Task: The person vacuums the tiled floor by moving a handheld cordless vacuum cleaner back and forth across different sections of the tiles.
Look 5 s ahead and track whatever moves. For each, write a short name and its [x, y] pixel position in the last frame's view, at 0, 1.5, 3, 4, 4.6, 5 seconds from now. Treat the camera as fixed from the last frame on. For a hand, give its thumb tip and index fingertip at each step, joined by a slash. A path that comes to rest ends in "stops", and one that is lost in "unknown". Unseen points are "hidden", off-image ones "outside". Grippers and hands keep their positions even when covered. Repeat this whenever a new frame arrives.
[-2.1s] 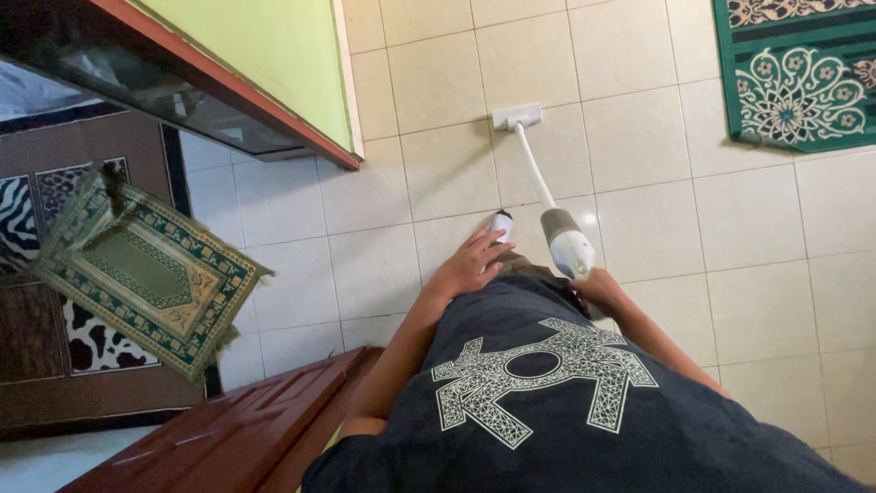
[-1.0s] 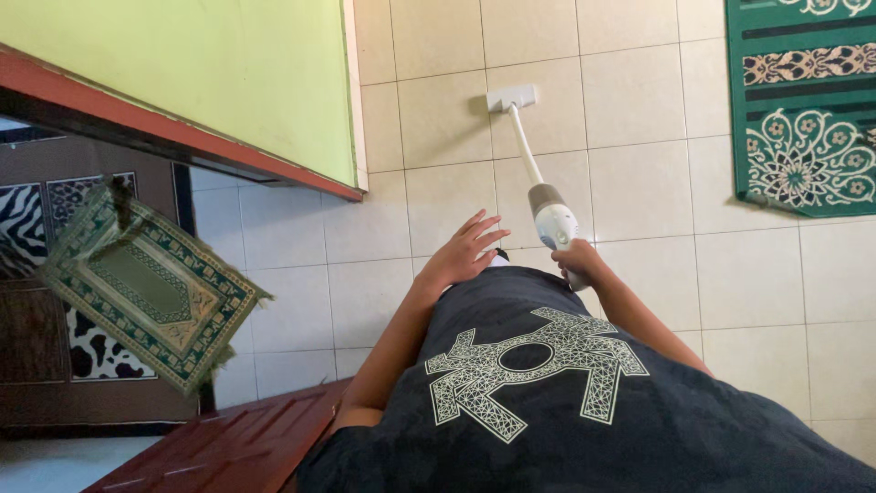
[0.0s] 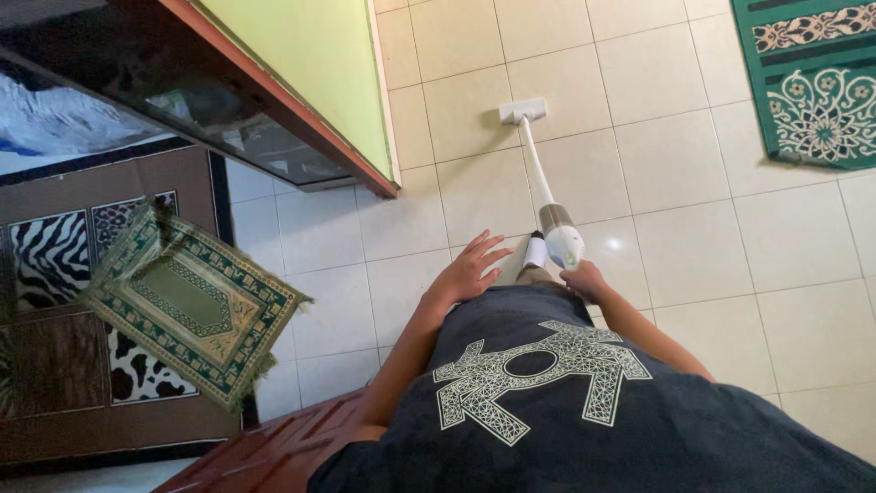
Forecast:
white cordless stick vacuum cleaner: [554, 216] [543, 182] [506, 262] [476, 140] [473, 141] [474, 237]
left hand: [498, 272]/[511, 251] [482, 207]/[494, 186] [434, 308]/[446, 288] [437, 246]/[448, 224] [436, 256]/[447, 235] [419, 309]/[431, 287]
right hand: [559, 272]/[564, 276] [558, 239]/[567, 240] [517, 326]/[526, 327] [481, 189]/[486, 191] [474, 185]/[480, 188] [479, 293]/[486, 300]

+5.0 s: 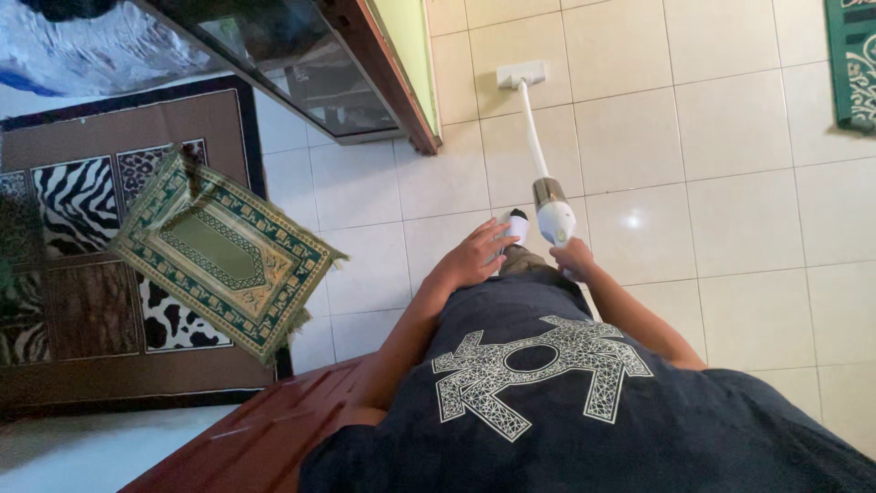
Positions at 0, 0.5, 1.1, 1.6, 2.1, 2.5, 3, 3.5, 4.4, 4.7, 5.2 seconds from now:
white cordless stick vacuum cleaner: [547, 190] [551, 216] [535, 75] [545, 45] [546, 23] outside outside [588, 39] outside outside outside
left hand: [502, 260]/[516, 237] [498, 266]/[511, 246] [509, 162]/[521, 140] [529, 103]/[544, 76] [532, 65]/[547, 39] [512, 3]/outside outside [557, 43]/[574, 16] outside outside outside
right hand: [550, 249]/[556, 256] [564, 278]/[570, 284] [541, 127]/[546, 130] [551, 102]/[557, 106] [556, 83]/[562, 88] outside [535, 22]/[542, 31] [606, 100]/[610, 106] outside [568, 9]/[573, 17] outside

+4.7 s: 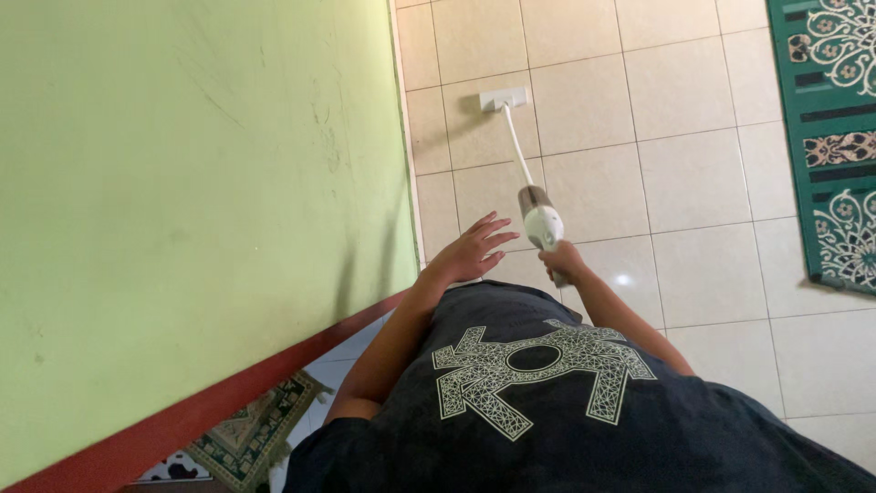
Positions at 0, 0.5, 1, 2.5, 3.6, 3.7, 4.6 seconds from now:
white cordless stick vacuum cleaner: [532, 197] [533, 171] [545, 198] [576, 156] [589, 158] [595, 177] [664, 281]
left hand: [502, 255]/[518, 234] [503, 252]/[520, 232] [528, 289]/[544, 268] [576, 271]/[590, 250] [582, 262]/[598, 242] [591, 272]/[608, 252] [664, 356]/[682, 336]
right hand: [538, 254]/[543, 257] [539, 221]/[542, 226] [546, 253]/[552, 253] [578, 206]/[583, 210] [589, 193]/[591, 208] [603, 203]/[598, 224] [693, 323]/[680, 335]

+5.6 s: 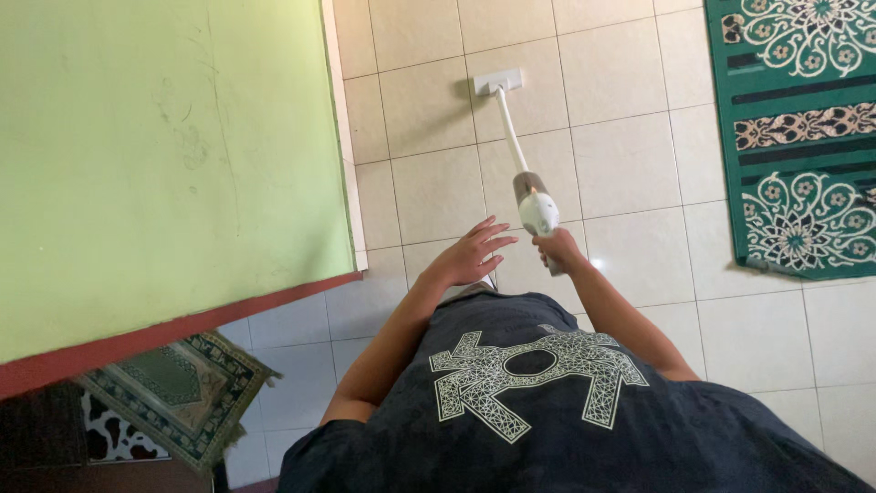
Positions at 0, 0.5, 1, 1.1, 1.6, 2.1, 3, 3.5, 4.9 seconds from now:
white cordless stick vacuum cleaner: [527, 185] [528, 155] [535, 159] [543, 182] [602, 274] [596, 227] [584, 179] [574, 116] [584, 113]
left hand: [501, 259]/[516, 239] [501, 238]/[519, 217] [517, 262]/[533, 240] [528, 273]/[545, 251] [583, 325]/[602, 306] [579, 314]/[597, 295] [554, 224]/[572, 202] [562, 225]/[578, 205] [573, 233]/[588, 212]
right hand: [533, 241]/[538, 244] [532, 206]/[538, 212] [535, 213]/[542, 217] [545, 236]/[553, 238] [620, 339]/[622, 339] [604, 280]/[610, 288] [591, 234]/[596, 238] [575, 164]/[582, 170] [582, 162]/[588, 166]

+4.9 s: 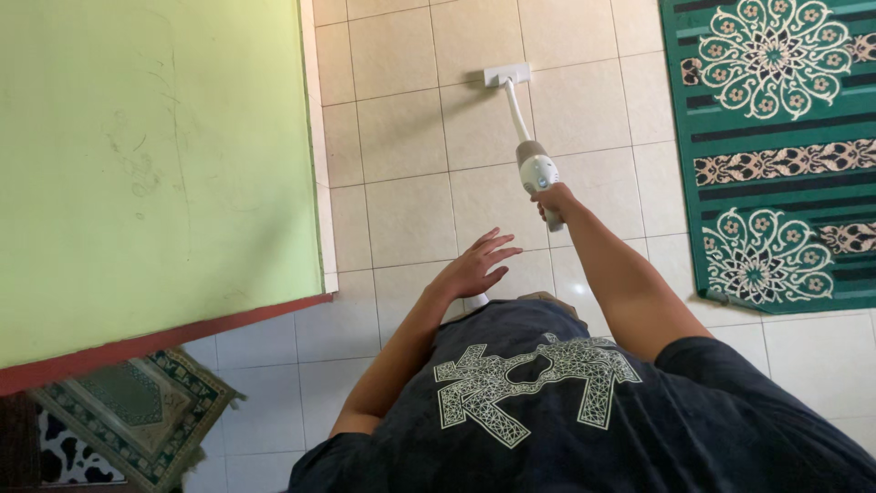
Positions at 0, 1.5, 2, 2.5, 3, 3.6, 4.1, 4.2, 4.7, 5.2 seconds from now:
white cordless stick vacuum cleaner: [530, 152] [600, 203] [589, 166] [595, 151] [613, 189] [687, 286] [666, 189] [663, 164] [666, 186] [665, 167]
left hand: [505, 270]/[520, 250] [597, 286]/[615, 265] [580, 243]/[596, 222] [585, 236]/[599, 216] [623, 262]/[639, 242] [673, 325]/[691, 305] [675, 283]/[694, 262] [670, 267]/[689, 246] [653, 223]/[672, 187] [666, 239]/[691, 213]
right hand: [528, 198]/[534, 202] [610, 255]/[614, 259] [591, 220]/[595, 223] [595, 199]/[601, 205] [616, 244]/[621, 244] [714, 355]/[712, 356] [673, 236]/[675, 242] [666, 208]/[669, 213] [675, 243]/[679, 247] [672, 219]/[676, 228]

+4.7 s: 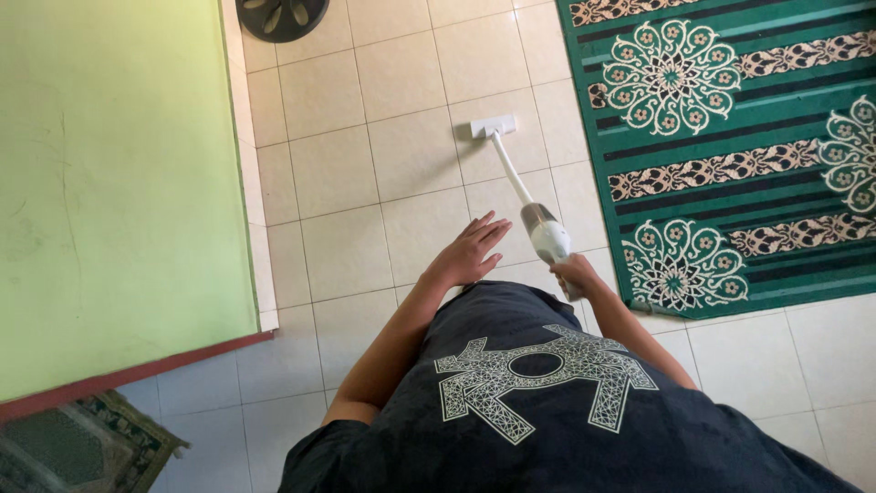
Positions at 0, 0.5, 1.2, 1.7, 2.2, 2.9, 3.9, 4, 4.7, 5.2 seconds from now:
white cordless stick vacuum cleaner: [535, 215] [534, 198] [570, 240] [638, 305] [613, 225] [604, 183] [692, 277] [685, 260] [635, 129] [638, 125]
left hand: [499, 256]/[510, 223] [512, 270]/[529, 246] [580, 312]/[597, 290] [628, 341]/[646, 319] [620, 315]/[635, 293] [612, 270]/[628, 248] [698, 330]/[715, 309] [697, 326]/[713, 305] [639, 199]/[655, 177] [620, 146]/[634, 126]
right hand: [548, 268]/[553, 272] [545, 246]/[550, 253] [578, 294]/[586, 301] [659, 365]/[666, 369] [618, 263]/[630, 279] [604, 228]/[612, 235] [717, 338]/[722, 344] [703, 317]/[706, 323] [640, 175]/[644, 181] [656, 176]/[658, 182]

